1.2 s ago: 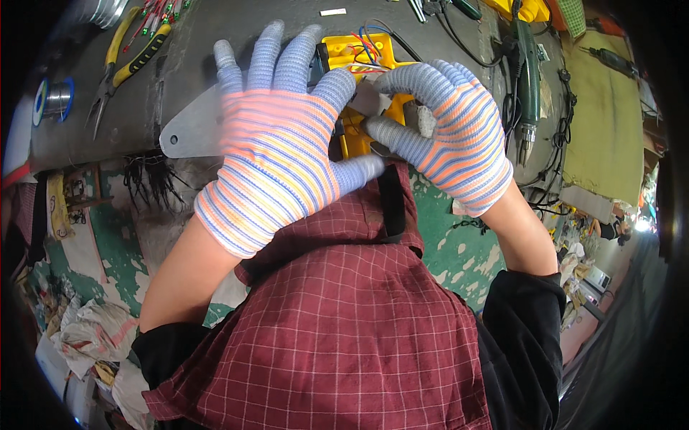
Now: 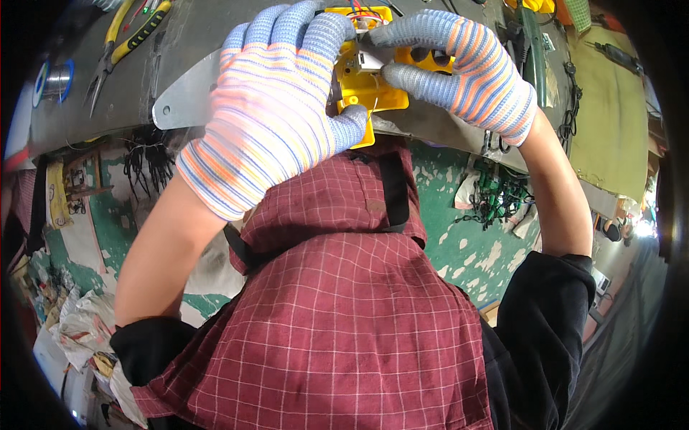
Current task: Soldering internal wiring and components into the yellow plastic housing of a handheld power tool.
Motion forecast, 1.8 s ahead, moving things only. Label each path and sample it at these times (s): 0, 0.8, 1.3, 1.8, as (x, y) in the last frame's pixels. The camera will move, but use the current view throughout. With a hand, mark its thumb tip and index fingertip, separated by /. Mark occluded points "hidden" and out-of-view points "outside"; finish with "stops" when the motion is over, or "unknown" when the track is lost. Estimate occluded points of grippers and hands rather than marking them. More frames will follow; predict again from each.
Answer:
yellow tool housing with attached metal plate: (347, 73) (346, 67) (333, 60) (334, 53)
small white wired switch component: (372, 56) (370, 48) (357, 38) (358, 33)
left hand: (339, 98)/(347, 22) (302, 88)/(339, 16) (296, 86)/(327, 10) (288, 84)/(323, 6)
right hand: (395, 75)/(379, 47) (395, 66)/(386, 42) (383, 64)/(370, 45) (388, 57)/(373, 39)

